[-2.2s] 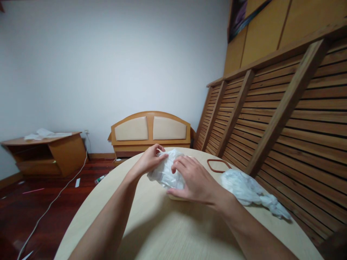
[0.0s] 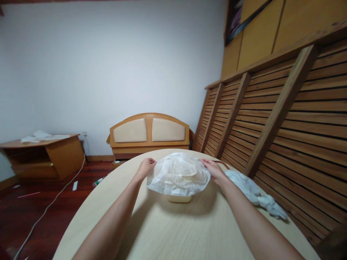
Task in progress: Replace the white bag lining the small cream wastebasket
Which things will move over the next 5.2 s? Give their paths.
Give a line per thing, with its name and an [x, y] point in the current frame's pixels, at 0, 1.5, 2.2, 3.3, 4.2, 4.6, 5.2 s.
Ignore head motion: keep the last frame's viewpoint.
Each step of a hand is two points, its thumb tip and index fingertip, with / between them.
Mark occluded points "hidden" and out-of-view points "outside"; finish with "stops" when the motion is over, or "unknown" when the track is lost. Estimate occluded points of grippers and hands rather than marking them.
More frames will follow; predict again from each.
translucent white plastic liner bag: [178, 175] [175, 177] [176, 182] [175, 182] [175, 181] [179, 188] [186, 194]
small cream wastebasket: [179, 184] [179, 184] [179, 184] [179, 184] [178, 183] [182, 189] [190, 194]
left hand: [158, 165]/[157, 166] [160, 183]/[163, 166] [166, 173]/[163, 157] [160, 182]/[161, 159] [168, 162]/[166, 159] [167, 158]/[166, 162] [163, 165]/[163, 165]
right hand: [199, 161]/[199, 162] [192, 193]/[187, 195] [195, 183]/[199, 180] [195, 186]/[198, 187] [188, 159]/[189, 159] [189, 166]/[187, 166] [194, 168]/[192, 164]

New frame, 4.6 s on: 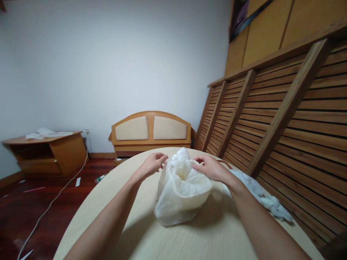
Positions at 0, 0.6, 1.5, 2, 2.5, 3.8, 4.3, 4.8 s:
translucent white plastic liner bag: [182, 188] [188, 194] [189, 196] [181, 185] [171, 170] [175, 166] [187, 182] [187, 193]
small cream wastebasket: [185, 189] [193, 194] [191, 191] [185, 183] [174, 171] [172, 169] [186, 181] [188, 189]
left hand: [169, 157]/[168, 161] [165, 164]/[164, 163] [179, 165]/[179, 163] [178, 176]/[176, 176] [165, 155]/[162, 158] [162, 151]/[160, 153] [184, 172]/[181, 172] [174, 162]/[175, 160]
right hand: [192, 166]/[190, 165] [197, 167]/[195, 163] [198, 165]/[198, 161] [196, 161]/[197, 162] [195, 181]/[189, 173] [203, 163]/[209, 169] [194, 171]/[190, 162] [200, 180]/[195, 177]

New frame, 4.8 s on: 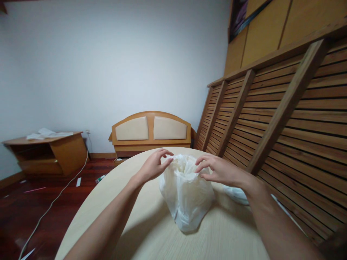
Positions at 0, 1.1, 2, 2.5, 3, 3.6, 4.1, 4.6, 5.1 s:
translucent white plastic liner bag: [186, 190] [181, 186] [187, 189] [192, 193] [183, 190] [180, 185] stops
small cream wastebasket: [187, 186] [183, 185] [188, 187] [191, 189] [182, 186] [181, 182] stops
left hand: [174, 160]/[174, 159] [163, 166]/[162, 159] [175, 165]/[175, 159] [189, 187]/[194, 180] [181, 178]/[185, 174] [175, 172]/[177, 168] [177, 175]/[177, 173] [175, 175]/[177, 170] [179, 176]/[178, 174]
right hand: [198, 177]/[193, 174] [196, 182]/[197, 183] [198, 159]/[196, 163] [200, 167]/[207, 172] [199, 179]/[200, 174] [189, 172]/[194, 177] [193, 170]/[193, 169] [184, 173]/[183, 175] [193, 166]/[192, 159]

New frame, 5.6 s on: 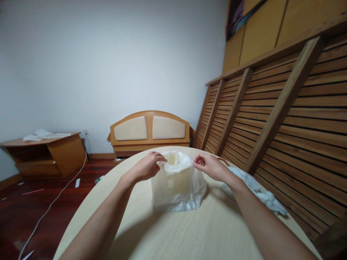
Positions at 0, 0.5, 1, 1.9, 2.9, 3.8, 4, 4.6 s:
translucent white plastic liner bag: [178, 182] [177, 183] [174, 183] [175, 184] [185, 196] stops
small cream wastebasket: [176, 180] [175, 179] [174, 179] [175, 179] [185, 188] [182, 192] stops
left hand: [158, 166]/[168, 163] [170, 171]/[168, 172] [157, 170]/[157, 170] [171, 178]/[161, 148] [176, 165]/[175, 155] [167, 169]/[169, 166] [174, 168]/[177, 160] [176, 166]/[174, 169]
right hand: [193, 165]/[194, 164] [191, 174]/[192, 169] [189, 176]/[186, 159] [183, 183]/[181, 156] [192, 161]/[190, 157] [189, 162]/[183, 157] [187, 163]/[181, 160] [186, 165]/[182, 163]

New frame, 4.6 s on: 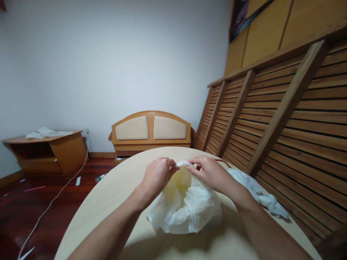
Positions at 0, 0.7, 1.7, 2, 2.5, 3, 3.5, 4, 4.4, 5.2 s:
small cream wastebasket: [184, 196] [188, 192] [190, 191] [184, 190] stops
left hand: [178, 168]/[176, 171] [173, 173]/[175, 168] [184, 196]/[183, 191] [179, 180]/[175, 178] [176, 185]/[179, 177] [176, 186]/[179, 178] [181, 190]/[184, 181] [182, 188]/[182, 184] [184, 188]/[184, 183] [186, 190]/[183, 180]
right hand: [188, 167]/[183, 165] [191, 165]/[185, 162] [192, 164]/[188, 160] [185, 189]/[183, 181] [190, 185]/[186, 183] [191, 193]/[184, 181] [189, 187]/[188, 187] [195, 189]/[190, 183] [199, 188]/[191, 175] [197, 183]/[190, 178]

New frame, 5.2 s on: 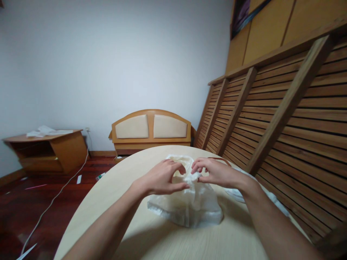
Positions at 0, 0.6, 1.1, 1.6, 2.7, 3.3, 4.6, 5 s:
left hand: [188, 187]/[184, 177] [193, 186]/[192, 179] [186, 187]/[181, 181] [183, 186]/[179, 184] [183, 185]/[179, 180] [187, 183]/[180, 180] [184, 183]/[180, 183] [189, 178]/[187, 175]
right hand: [199, 180]/[192, 175] [196, 191]/[190, 175] [193, 177]/[192, 176] [190, 179]/[189, 178] [194, 174]/[194, 176] [190, 176]/[191, 177] [196, 173]/[197, 175] [194, 175]/[192, 174]

